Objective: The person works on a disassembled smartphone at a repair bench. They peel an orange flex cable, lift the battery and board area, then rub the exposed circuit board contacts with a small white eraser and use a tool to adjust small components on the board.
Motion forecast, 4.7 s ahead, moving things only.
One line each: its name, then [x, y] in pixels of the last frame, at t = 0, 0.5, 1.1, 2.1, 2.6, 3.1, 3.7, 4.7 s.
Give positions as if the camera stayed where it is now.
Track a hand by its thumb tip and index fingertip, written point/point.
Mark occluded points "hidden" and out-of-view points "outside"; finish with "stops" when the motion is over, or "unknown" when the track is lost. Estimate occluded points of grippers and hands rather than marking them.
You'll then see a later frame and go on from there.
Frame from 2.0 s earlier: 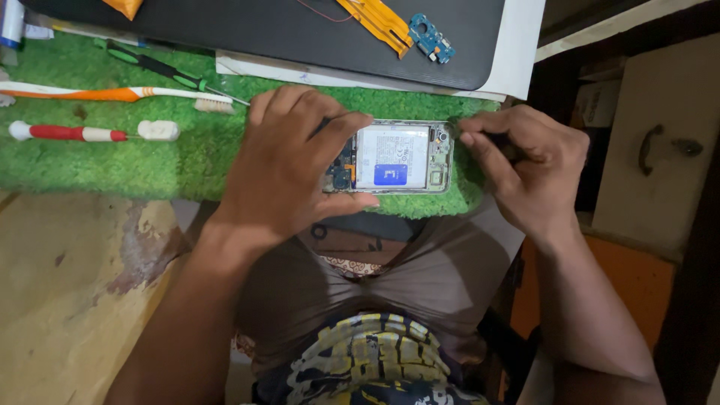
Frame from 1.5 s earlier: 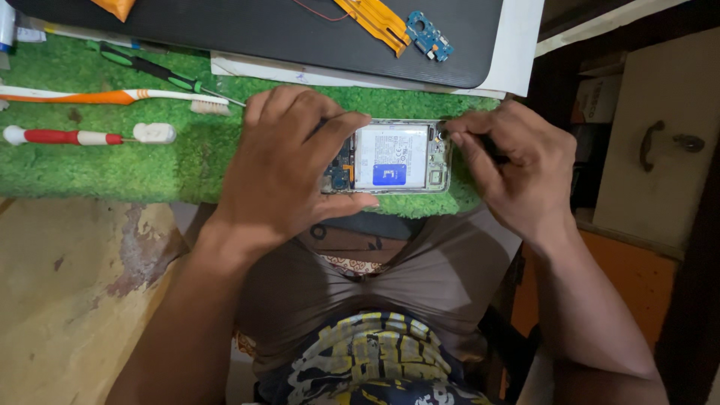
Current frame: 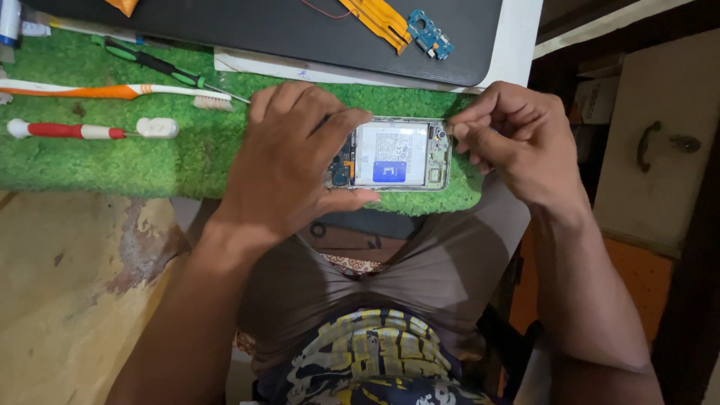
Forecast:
opened smartphone: [376, 152] [376, 152] [375, 151] [374, 151] [374, 153] [374, 153] [375, 151] [408, 148]
blue phone motherboard: [340, 165] [341, 165] [340, 165] [338, 164] [339, 166] [339, 166] [340, 165] [364, 154]
right hand: [463, 126]/[460, 129] [463, 136]/[462, 138] [459, 130]/[464, 132] [464, 135]/[460, 125] [487, 135]/[471, 130] [467, 137]/[460, 134] [464, 141]/[461, 134] [480, 136]/[472, 131]

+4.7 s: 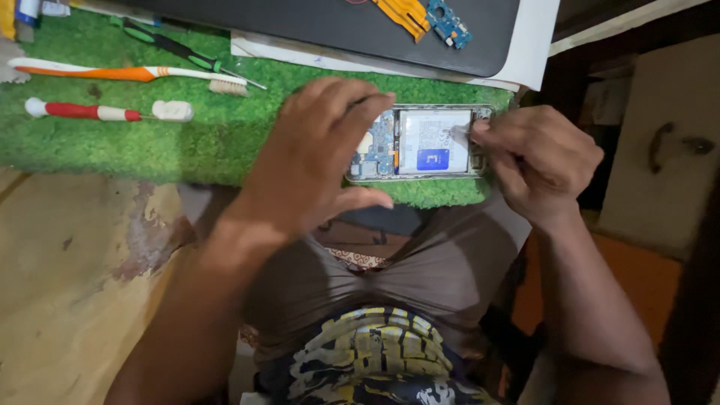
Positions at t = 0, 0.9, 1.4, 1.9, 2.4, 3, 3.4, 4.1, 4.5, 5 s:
blue phone motherboard: [375, 146] [382, 125] [379, 131] [377, 137] [374, 144] [376, 141] [376, 140] [376, 137] [368, 132] [358, 103]
flat metal pry tool: [461, 134] [441, 134] [435, 133] [434, 133] [407, 167] [399, 174] [394, 174] [399, 174] [418, 175] [444, 135]
left hand: [390, 207]/[388, 101] [401, 178]/[389, 143] [392, 146]/[389, 128] [393, 134]/[387, 119] [374, 185]/[383, 109] [371, 186]/[381, 111] [370, 184]/[381, 110] [373, 180]/[379, 99] [372, 174]/[366, 84] [340, 123]/[346, 92]
right hand: [491, 132]/[484, 126] [464, 137]/[461, 129] [457, 138]/[452, 130] [457, 137]/[450, 129] [424, 176]/[428, 172] [409, 186]/[410, 178] [400, 185]/[400, 178] [403, 180]/[405, 176] [437, 175]/[434, 179] [476, 140]/[466, 132]

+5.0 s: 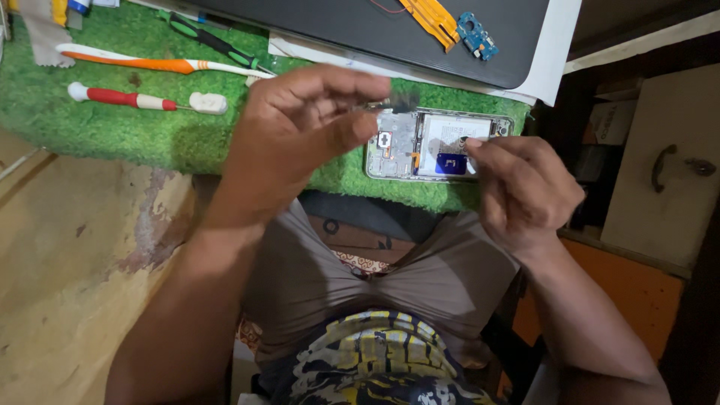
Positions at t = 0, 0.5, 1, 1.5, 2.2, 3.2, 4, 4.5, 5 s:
opened smartphone: [438, 145] [438, 145] [438, 145] [439, 144] [419, 149] [413, 149] stops
blue phone motherboard: [385, 107] [417, 156] [440, 165] [399, 130] [416, 160] [422, 174] [416, 184] stops
flat metal pry tool: [459, 144] [464, 161] [483, 175] [531, 142] [486, 130] [443, 199] stops
left hand: [367, 124]/[373, 96] [414, 134]/[406, 156] [443, 194]/[432, 103] [417, 176]/[398, 73] [420, 206]/[416, 120] [431, 215]/[427, 188] [434, 223]/[432, 191] [441, 226]/[433, 194] [437, 220]/[433, 192]
right hand: [490, 150]/[481, 142] [471, 170]/[466, 157] [464, 177]/[462, 179] [494, 166]/[510, 133] [487, 177]/[504, 127] [449, 216]/[459, 203] [437, 229]/[448, 210] stops

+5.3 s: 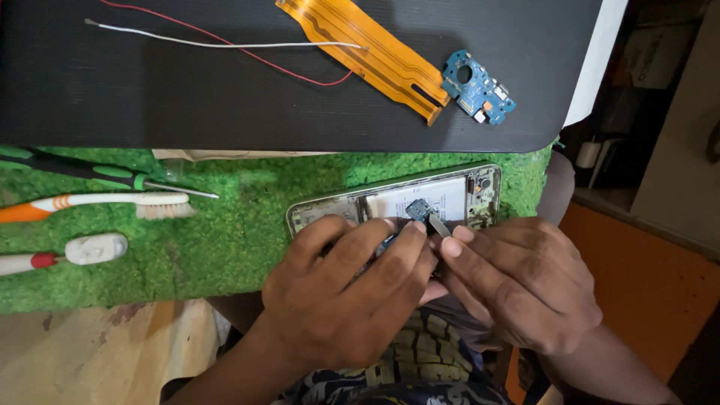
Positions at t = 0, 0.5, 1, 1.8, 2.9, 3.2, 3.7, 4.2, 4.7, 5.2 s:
flat metal pry tool: [440, 226] [440, 227] [448, 222] [450, 228] [446, 228] [447, 228] [447, 228] [447, 227] [449, 228] [456, 212]
left hand: [438, 282]/[426, 241] [439, 283]/[425, 243] [431, 277]/[424, 243] [431, 271]/[420, 247] [424, 273]/[416, 246] [426, 274]/[419, 248] [425, 273]/[419, 248] [425, 274]/[418, 247] [425, 272]/[418, 247] [427, 263]/[419, 241]
right hand: [437, 258]/[450, 242] [439, 255]/[450, 242] [455, 243]/[462, 230] [455, 238]/[474, 240] [459, 238]/[471, 230] [459, 239]/[473, 235] [458, 240]/[471, 233] [460, 238]/[473, 233] [459, 238]/[476, 233] [466, 220]/[483, 212]

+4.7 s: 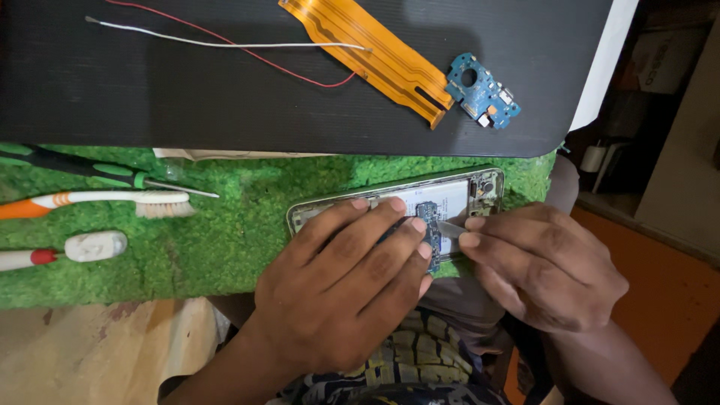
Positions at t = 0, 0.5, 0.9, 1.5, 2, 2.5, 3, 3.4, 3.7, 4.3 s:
flat metal pry tool: [451, 231] [459, 215] [454, 185] [444, 192] [440, 194] [437, 193] [435, 193] [436, 194] [450, 191] [451, 202]
thin red antenna cable: [238, 45] [238, 45] [238, 45] [316, 81] [320, 64] [322, 39] [243, 9] [289, 45] [333, 106] [384, 176]
thin white antenna cable: [226, 45] [226, 45] [226, 45] [324, 77] [318, 63] [211, 49] [4, 22] stops
left hand: [426, 275]/[420, 250] [428, 266]/[421, 244] [374, 225]/[360, 215] [281, 89]/[271, 67] [282, 83]/[266, 58] [301, 46]/[292, 38] [219, 28]/[205, 21] [322, 115]/[332, 120] [409, 248]/[431, 206] [413, 266]/[414, 248]
right hand: [461, 240]/[478, 236] [468, 223]/[486, 215] [490, 196]/[491, 187] [468, 201]/[474, 194] [468, 205]/[471, 199] [460, 202]/[465, 199] [458, 206]/[463, 201] [458, 205]/[465, 201] [474, 207]/[478, 196] [471, 208]/[482, 202]

